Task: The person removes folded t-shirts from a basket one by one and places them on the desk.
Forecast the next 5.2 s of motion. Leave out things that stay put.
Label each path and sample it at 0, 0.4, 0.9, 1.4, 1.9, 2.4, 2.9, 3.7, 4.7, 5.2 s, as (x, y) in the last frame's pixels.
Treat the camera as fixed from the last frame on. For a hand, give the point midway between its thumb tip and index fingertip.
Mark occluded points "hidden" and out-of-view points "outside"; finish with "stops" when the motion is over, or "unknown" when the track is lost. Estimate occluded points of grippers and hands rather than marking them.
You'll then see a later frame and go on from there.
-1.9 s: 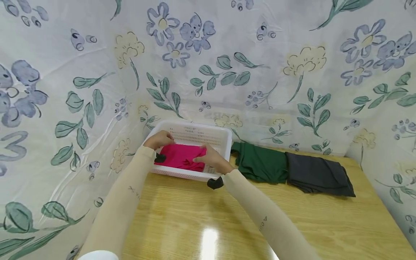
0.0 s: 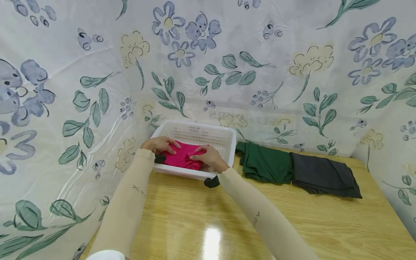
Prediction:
folded pink t-shirt: (183, 156) (184, 152) (187, 149) (197, 146) (203, 146) (206, 145) (217, 146) (246, 156) (274, 178) (287, 189)
left hand: (169, 151) (167, 146) (170, 142) (178, 139) (184, 139) (187, 138) (197, 138) (221, 149) (249, 171) (261, 183)
right hand: (182, 156) (185, 150) (190, 145) (201, 143) (207, 139) (211, 142) (222, 143) (250, 154) (278, 176) (291, 187)

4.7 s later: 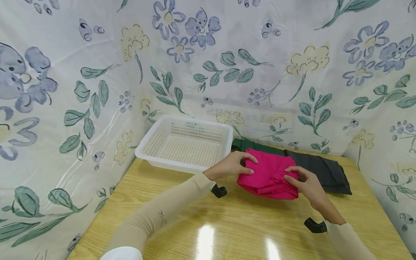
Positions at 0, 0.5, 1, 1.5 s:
folded pink t-shirt: (268, 174) (281, 185) (287, 197) (286, 199)
left hand: (245, 167) (256, 179) (261, 191) (259, 193)
right hand: (273, 173) (284, 184) (289, 193) (288, 196)

